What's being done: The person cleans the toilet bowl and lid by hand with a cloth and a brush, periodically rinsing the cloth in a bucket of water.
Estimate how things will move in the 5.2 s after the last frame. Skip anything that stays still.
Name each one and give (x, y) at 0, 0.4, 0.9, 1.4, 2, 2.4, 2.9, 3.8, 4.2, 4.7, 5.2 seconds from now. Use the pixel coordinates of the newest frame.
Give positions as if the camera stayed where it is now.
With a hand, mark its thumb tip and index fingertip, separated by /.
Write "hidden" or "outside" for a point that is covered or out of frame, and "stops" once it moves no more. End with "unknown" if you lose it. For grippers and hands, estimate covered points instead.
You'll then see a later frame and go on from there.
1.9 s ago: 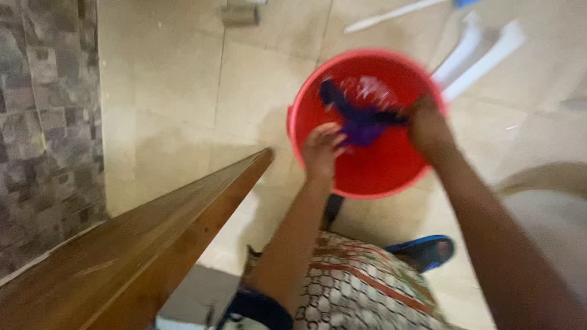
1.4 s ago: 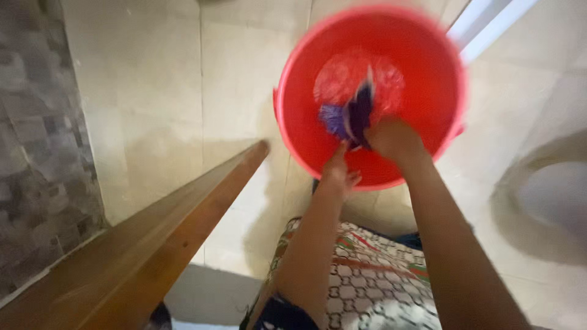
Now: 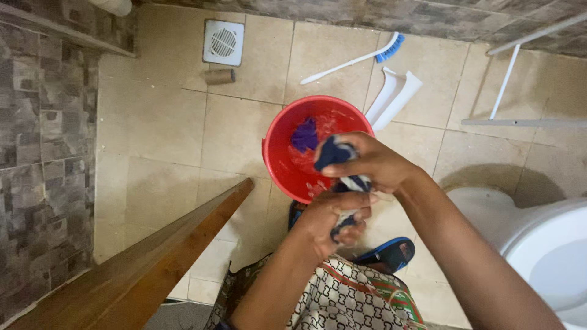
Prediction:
navy cloth with white trim: (345, 179) (318, 120) (327, 174) (361, 205) (404, 244) outside outside outside outside outside outside
white toilet lid: hidden hidden hidden hidden outside outside hidden outside (489, 196) (474, 195) (476, 207)
left hand: (367, 196)/(365, 204) (337, 163)/(332, 170) (334, 201)/(331, 193) (334, 188)/(320, 190) (402, 266)/(395, 238) outside outside outside (477, 199)/(444, 199) (464, 195)/(435, 200) (470, 210)/(440, 213)
right hand: (329, 172)/(316, 152) (312, 116)/(316, 128) (317, 146)/(311, 136) (306, 141)/(310, 155) (416, 213)/(413, 212) outside outside outside outside outside outside

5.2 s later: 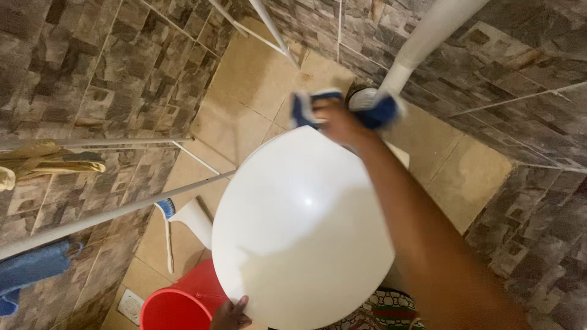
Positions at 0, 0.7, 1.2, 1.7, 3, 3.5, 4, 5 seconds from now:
navy cloth with white trim: (341, 108) (365, 119) (393, 132) (296, 114) (347, 161) (369, 151) (277, 121) (435, 291)
white toilet lid: (303, 227) (323, 225) (310, 214) (310, 214) (310, 214) (310, 214) (310, 214) (313, 204)
left hand: (251, 290)/(252, 304) (251, 280)/(241, 296) (338, 205)/(299, 137) (331, 216)/(293, 145) (337, 206)/(298, 138) (337, 203)/(289, 133) (335, 205)/(293, 133) (257, 240)/(248, 247)
right hand: (326, 126)/(315, 120) (356, 134)/(353, 122) (389, 158)/(380, 151) (314, 124)/(298, 122) (364, 161)/(364, 143) (395, 160)/(401, 143) (300, 111)/(296, 107) (463, 289)/(478, 288)

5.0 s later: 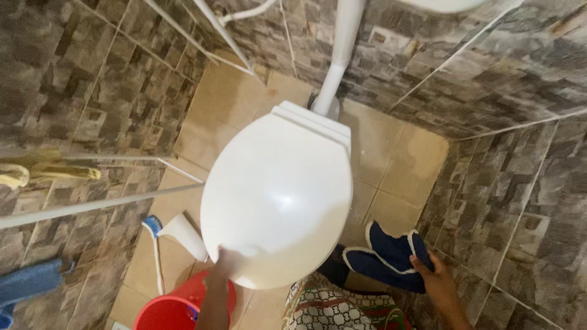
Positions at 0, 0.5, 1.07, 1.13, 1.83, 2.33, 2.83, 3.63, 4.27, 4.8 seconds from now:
navy cloth with white trim: (390, 258) (371, 223) (212, 294) (204, 294) (500, 185) (352, 271) outside (80, 309) (103, 275) (86, 285)
white toilet lid: (277, 200) (271, 188) (261, 198) (257, 203) (305, 143) (327, 92) hidden hidden hidden hidden
left hand: (225, 239)/(217, 250) (194, 244)/(210, 244) (159, 284)/(199, 272) (147, 293)/(191, 274) (131, 162)/(223, 102) (293, 312)/(299, 275) outside (65, 301)/(77, 304) (96, 282)/(104, 274) (92, 289)/(96, 288)
right hand: (410, 250)/(424, 250) (379, 225)/(388, 212) (227, 278)/(210, 256) (220, 284)/(199, 265) (471, 208)/(461, 171) (361, 296)/(371, 244) outside outside (105, 270)/(108, 268) (77, 280)/(87, 281)

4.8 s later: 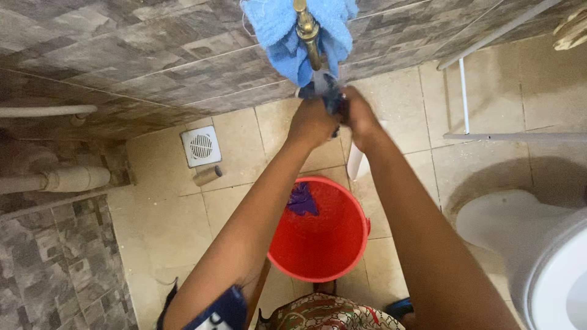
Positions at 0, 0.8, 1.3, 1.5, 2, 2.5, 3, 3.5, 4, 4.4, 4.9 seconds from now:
navy cloth with white trim: (330, 99) (326, 106) (376, 147) (381, 154) (352, 205) (351, 228) (332, 249) (338, 250) hidden hidden hidden
right hand: (339, 85)/(329, 94) (322, 124)/(320, 109) (373, 142)/(375, 135) (377, 159)/(381, 148) (358, 162)/(362, 168) (390, 236)/(350, 189) (311, 243)/(321, 233) (353, 205)/(348, 227) unknown

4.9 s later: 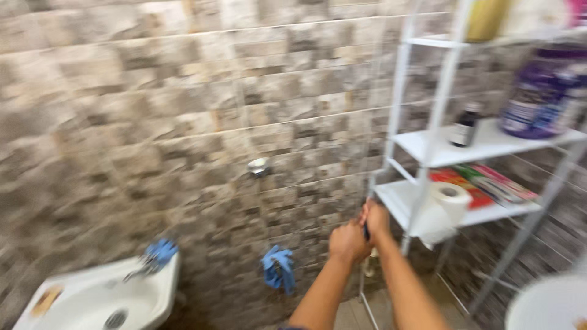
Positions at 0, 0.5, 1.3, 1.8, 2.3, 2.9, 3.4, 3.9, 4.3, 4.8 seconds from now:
navy cloth with white trim: (366, 231) outside outside outside (472, 312) (478, 307) outside (481, 319) (479, 314) (472, 313)
left hand: (371, 241)/(359, 229) outside outside (536, 329)/(533, 329) (446, 306)/(441, 305) (470, 302)/(460, 281) outside/(491, 321) outside/(478, 308) (473, 312)/(467, 302) (471, 314)/(466, 291)
right hand: (370, 202)/(366, 214) outside outside outside (447, 296)/(457, 286) (451, 292)/(456, 281) outside/(482, 326) (466, 321)/(473, 312) (459, 318)/(472, 308) (463, 329)/outside

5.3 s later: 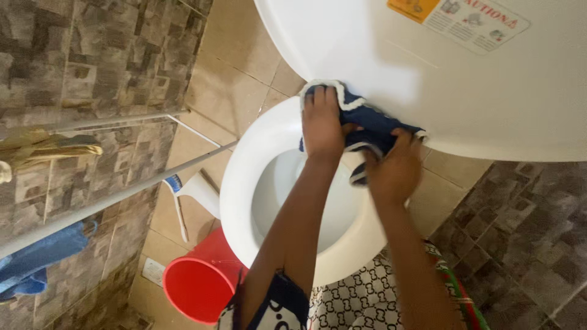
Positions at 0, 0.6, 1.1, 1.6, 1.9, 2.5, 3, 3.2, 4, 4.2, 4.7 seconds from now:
navy cloth with white trim: (362, 126) (373, 128) (377, 135) (393, 171) (410, 170) (381, 146) (370, 141) (368, 147) (387, 173) (381, 168) (393, 177)
left hand: (354, 128)/(333, 92) (352, 123)/(335, 94) (353, 107)/(354, 89) (391, 185)/(384, 165) (389, 181)/(403, 174) (335, 161)/(315, 139) (352, 177)/(310, 136) (352, 176)/(306, 136) (319, 152)/(296, 123) (338, 171)/(295, 124) (338, 172)/(296, 122)
right hand: (363, 153)/(397, 132) (394, 144)/(406, 141) (390, 146)/(411, 140) (409, 170)/(400, 164) (406, 213)/(402, 166) (347, 153)/(340, 126) (338, 143)/(324, 112) (354, 163)/(343, 125) (354, 186)/(347, 157) (370, 188)/(361, 158) (380, 196)/(375, 163)

